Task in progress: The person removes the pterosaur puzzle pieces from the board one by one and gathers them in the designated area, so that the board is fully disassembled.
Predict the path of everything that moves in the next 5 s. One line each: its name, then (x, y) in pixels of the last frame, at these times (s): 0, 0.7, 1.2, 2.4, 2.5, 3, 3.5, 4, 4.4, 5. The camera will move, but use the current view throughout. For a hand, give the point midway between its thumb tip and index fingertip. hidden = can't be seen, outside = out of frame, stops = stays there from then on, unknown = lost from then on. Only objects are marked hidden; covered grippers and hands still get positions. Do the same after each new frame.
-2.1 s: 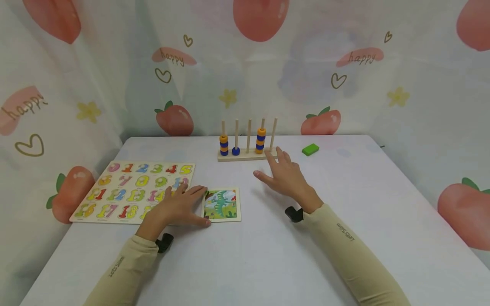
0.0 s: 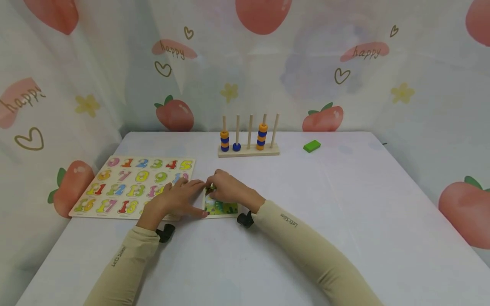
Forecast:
puzzle piece with green and brown tree pattern: (210, 190) (211, 188) (210, 184) (261, 172) (267, 169) (287, 165) (304, 161) (320, 158) (326, 161) (324, 161)
right hand: (217, 192) (219, 186) (222, 182) (272, 166) (278, 165) (297, 159) (316, 157) (331, 154) (337, 157) (336, 157)

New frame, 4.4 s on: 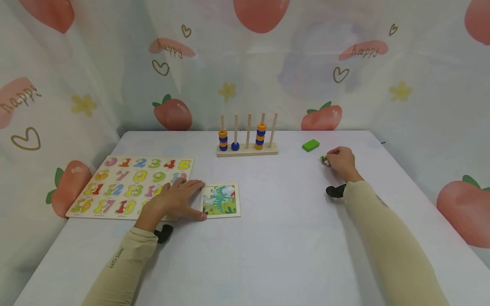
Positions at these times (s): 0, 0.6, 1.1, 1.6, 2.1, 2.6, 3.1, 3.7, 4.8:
right hand: (336, 156) (335, 156) (336, 157) (325, 150) (299, 154) (274, 160) (250, 168) (228, 184) (222, 194)

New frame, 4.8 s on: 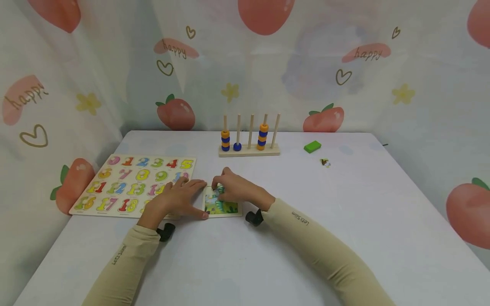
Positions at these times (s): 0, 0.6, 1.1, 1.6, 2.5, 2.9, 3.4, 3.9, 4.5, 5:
puzzle piece with teal dinosaur pattern: (220, 190) (221, 188) (221, 187) (224, 187) (241, 182) (252, 178) (265, 171) (290, 163) (321, 158) (335, 162)
right hand: (224, 194) (225, 194) (231, 185) (233, 184) (254, 178) (264, 174) (278, 167) (301, 158) (334, 154) (350, 160)

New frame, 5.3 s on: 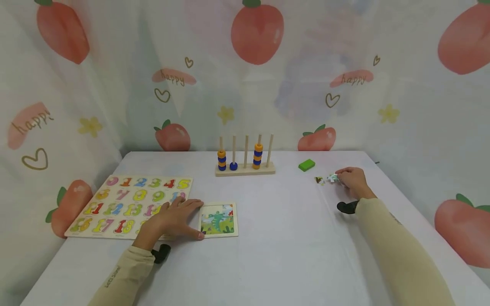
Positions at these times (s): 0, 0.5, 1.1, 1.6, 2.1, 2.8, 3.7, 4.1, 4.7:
right hand: (345, 175) (344, 176) (344, 175) (341, 167) (313, 167) (277, 179) (239, 203) (235, 210) (235, 212)

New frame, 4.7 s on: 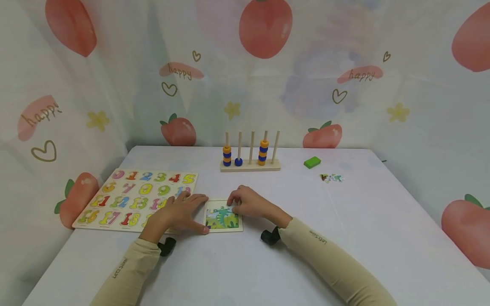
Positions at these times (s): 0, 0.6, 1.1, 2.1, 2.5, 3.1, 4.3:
pale blue puzzle piece with red spot: (232, 206) (233, 205) (231, 204) (246, 197) (261, 191) (283, 185) (330, 176)
right hand: (240, 208) (240, 208) (240, 200) (257, 192) (271, 186) (294, 179) (341, 171)

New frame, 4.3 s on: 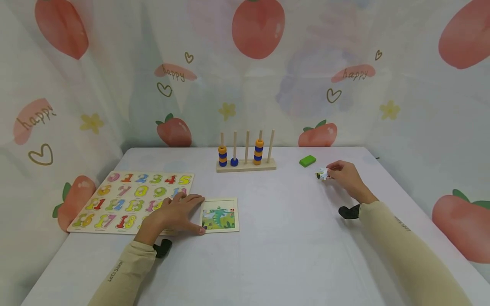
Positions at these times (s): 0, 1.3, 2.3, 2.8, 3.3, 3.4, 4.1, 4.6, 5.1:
pale blue puzzle piece with red spot: (325, 174) (343, 177) stops
right hand: (336, 169) (355, 172) (355, 166) (335, 160) (317, 162) (312, 163) (283, 169) (262, 180) (238, 192)

